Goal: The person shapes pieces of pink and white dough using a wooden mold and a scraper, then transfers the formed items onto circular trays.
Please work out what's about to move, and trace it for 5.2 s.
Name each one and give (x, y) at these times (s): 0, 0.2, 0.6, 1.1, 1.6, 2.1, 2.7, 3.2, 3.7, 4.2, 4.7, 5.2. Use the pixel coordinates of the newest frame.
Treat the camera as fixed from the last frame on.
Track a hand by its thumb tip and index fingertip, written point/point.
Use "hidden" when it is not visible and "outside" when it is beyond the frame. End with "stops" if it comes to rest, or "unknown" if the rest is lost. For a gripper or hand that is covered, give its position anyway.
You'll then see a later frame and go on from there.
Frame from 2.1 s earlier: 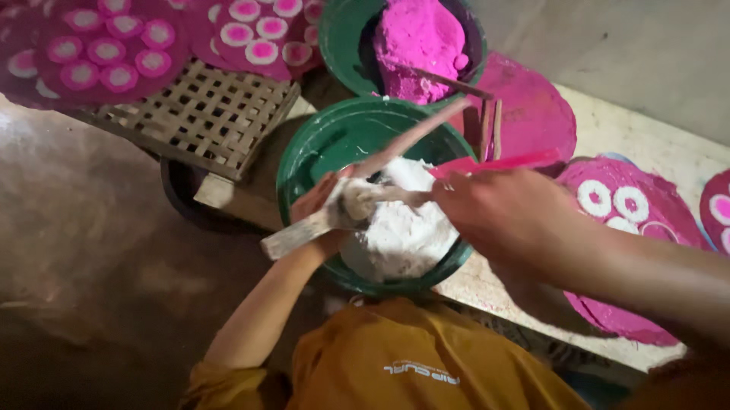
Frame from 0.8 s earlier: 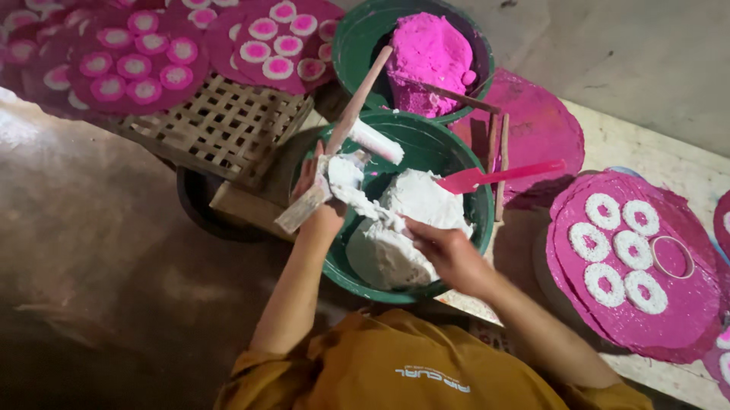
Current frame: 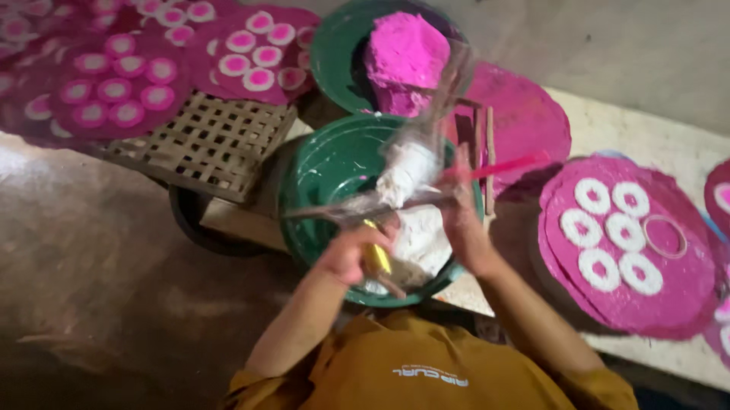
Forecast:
wooden press with brass nozzle (white dough): (394, 194) (456, 235) (482, 309) (647, 248) outside outside outside outside outside (709, 215) (707, 207) (716, 228)
thin ring mold: (664, 237) (664, 237) (664, 237) (664, 237) (664, 237) (664, 237) (664, 237) (651, 245) (670, 241) stops
round pink mesh tray: (625, 245) (625, 245) (625, 245) (625, 245) (604, 231) (599, 225) (636, 226) (653, 216) stops
left hand: (384, 236)/(397, 222) (421, 273)/(437, 242) (487, 324)/(488, 291) (585, 258)/(589, 221) (531, 231)/(530, 216) (555, 146)/(546, 136) (555, 203)/(551, 175) (636, 225)/(633, 220) (689, 165)/outside (616, 152)/(637, 157) (617, 149)/(634, 158) (630, 170)/(650, 172)
right hand: (461, 194)/(459, 154) (559, 184)/(479, 163) (532, 336)/(541, 313) (712, 333)/(659, 288) outside outside outside outside outside outside outside outside

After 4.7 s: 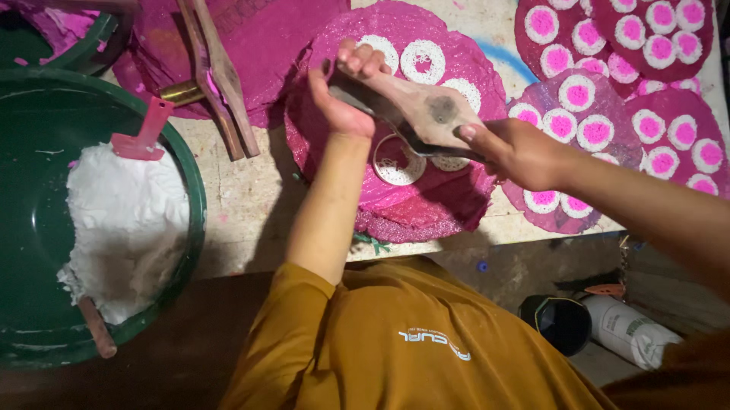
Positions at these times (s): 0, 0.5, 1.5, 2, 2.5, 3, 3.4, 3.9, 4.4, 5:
wooden press with brass nozzle (white dough): (428, 114) (452, 134) (621, 179) (617, 181) (612, 180) (610, 177) (595, 178) (589, 179) (549, 169) (366, 129)
thin ring mold: (399, 159) (399, 159) (412, 162) (408, 166) (407, 165) (409, 162) (408, 161) (413, 162) (361, 157) (353, 163)
left hand: (321, 62)/(345, 68) (353, 82)/(375, 79) (415, 189)/(430, 162) (416, 197)/(390, 133) (417, 178)/(421, 170) (412, 174)/(414, 136) (416, 187)/(392, 126) (421, 188)/(397, 130) (377, 184)/(335, 122) (235, 68)/(275, 85)
right hand: (464, 127)/(482, 160) (498, 138)/(507, 186) (632, 224)/(553, 206) (623, 225)/(551, 198) (616, 225)/(547, 195) (616, 224)/(542, 199) (600, 220)/(535, 200) (596, 219)/(532, 197) (570, 207)/(510, 195) (416, 118)/(439, 161)

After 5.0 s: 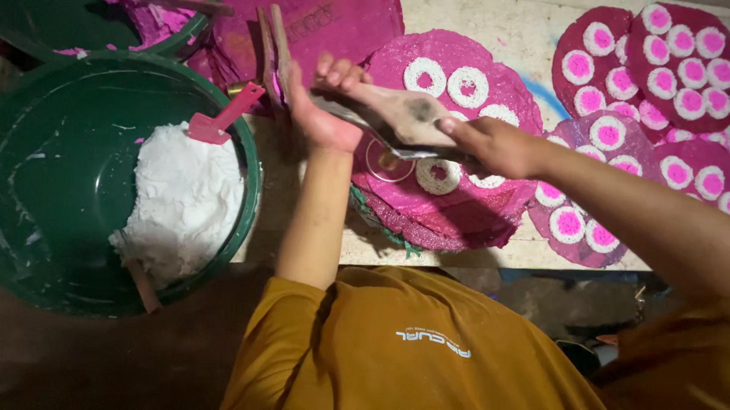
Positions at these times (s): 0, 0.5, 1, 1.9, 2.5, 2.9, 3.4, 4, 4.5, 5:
wooden press with brass nozzle (white dough): (405, 117) (396, 120) (397, 138) (413, 57) (294, 27) stops
wooden press with brass nozzle (pink dough): (274, 71) (274, 71) (274, 71) (274, 71) (276, 73) (269, 51) (383, 128) (382, 109) (404, 87) (404, 83)
thin ring mold: (390, 158) (390, 158) (390, 158) (295, 203) (288, 208) (284, 210) stops
left hand: (289, 62)/(322, 80) (297, 80)/(317, 96) (295, 87)/(320, 101) (313, 222)/(265, 180) (280, 236)/(285, 213) (270, 173)/(265, 149) (301, 38)/(321, 60) (312, 42)/(323, 65) (335, 10)/(346, 36) outside/(353, 21)
right hand: (447, 122)/(465, 166) (429, 131)/(451, 153) (435, 144)/(447, 167) (422, 127)/(418, 121) (281, 103)/(284, 101) (313, 101)/(321, 93) (432, 132)/(443, 183) (420, 122)/(426, 146) (438, 107)/(444, 124) (439, 98)/(439, 121)

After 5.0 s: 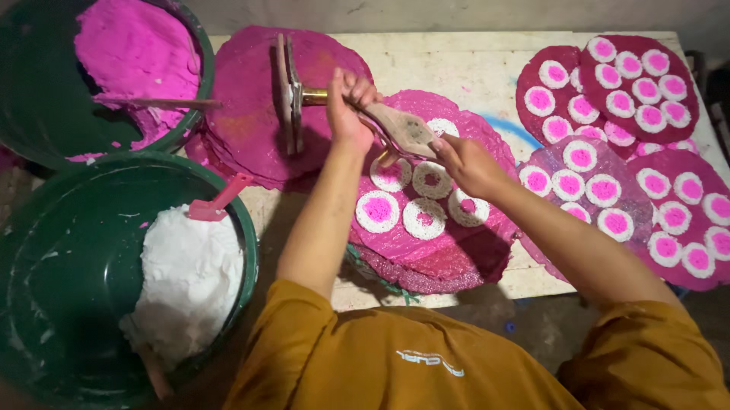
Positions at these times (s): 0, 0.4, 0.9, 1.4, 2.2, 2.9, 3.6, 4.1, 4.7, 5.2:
wooden press with brass nozzle (pink dough): (405, 133) (420, 120) (373, 190) outside outside outside outside outside outside outside
long dark scraper (pink dough): (163, 102) (163, 102) (163, 102) (163, 102) (163, 102) (91, 93) (66, 122) outside outside (14, 260)
left hand: (339, 70)/(351, 86) (358, 122)/(360, 131) (365, 194)/(345, 152) outside/(259, 372) outside/(7, 277) outside outside (10, 275)/outside outside (20, 221)/outside
right hand: (436, 141)/(438, 160) (450, 135)/(450, 156) (427, 204)/(419, 175) outside/(290, 350) outside (100, 95)/(119, 91) (105, 119)/(76, 114) (8, 209)/outside (31, 256)/outside (55, 267)/(15, 242)

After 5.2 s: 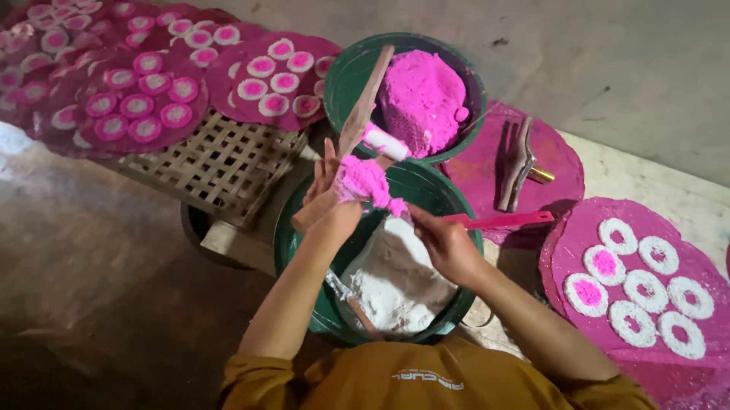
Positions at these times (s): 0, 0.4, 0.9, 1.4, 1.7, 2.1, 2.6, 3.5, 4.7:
wooden press with brass nozzle (pink dough): (356, 171) (393, 205) (373, 223) (379, 217) (383, 209) (374, 164) (377, 153) (441, 250) outside
long dark scraper (pink dough): (405, 211) (435, 210) (528, 246) (539, 268) (486, 257) (416, 218) (416, 215) (459, 114) (459, 114)
left hand: (360, 180)/(331, 144) (389, 212)/(381, 171) (389, 236)/(396, 216) (391, 218)/(391, 183) (395, 217)/(399, 190) (383, 169)/(371, 133) (384, 167)/(356, 123) (436, 283)/(445, 261) (564, 309)/(538, 296)
right hand: (414, 227)/(406, 198) (451, 225)/(440, 211) (503, 260)/(483, 239) (509, 268)/(482, 232) (461, 256)/(453, 235) (423, 229)/(417, 198) (421, 228)/(418, 201) (533, 265)/(527, 195) outside

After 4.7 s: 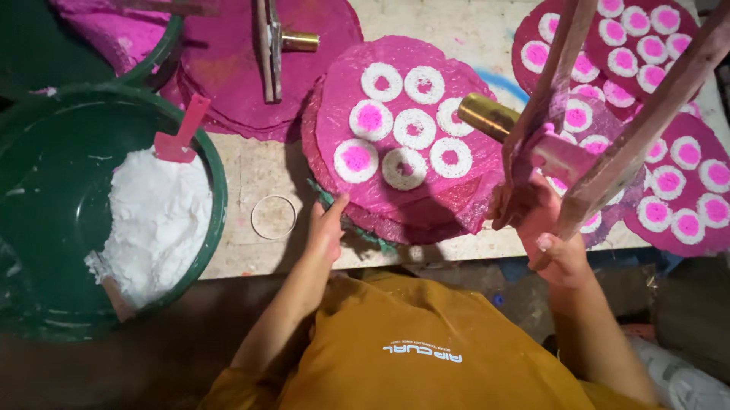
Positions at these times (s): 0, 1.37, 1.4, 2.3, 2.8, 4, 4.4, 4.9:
wooden press with brass nozzle (pink dough): (547, 148) (434, 194) (439, 191) (429, 139) (465, 117) (491, 161) (533, 143) (540, 116)
round pink mesh tray: (408, 139) (413, 166) stops
left hand: (346, 198)/(335, 192) (352, 110)/(395, 87) (358, 112)/(395, 88) (329, 71)/(361, 70) (361, 28)/(396, 25) (435, 74)/(446, 83) (478, 42)/(500, 47) (487, 34)/(498, 41)
right hand: (542, 243)/(525, 176) (497, 213)/(450, 249) (502, 208)/(455, 242) (467, 168)/(464, 214) (517, 148)/(495, 183) (528, 194)/(514, 226) (567, 171)/(543, 205) (582, 142)/(565, 179)

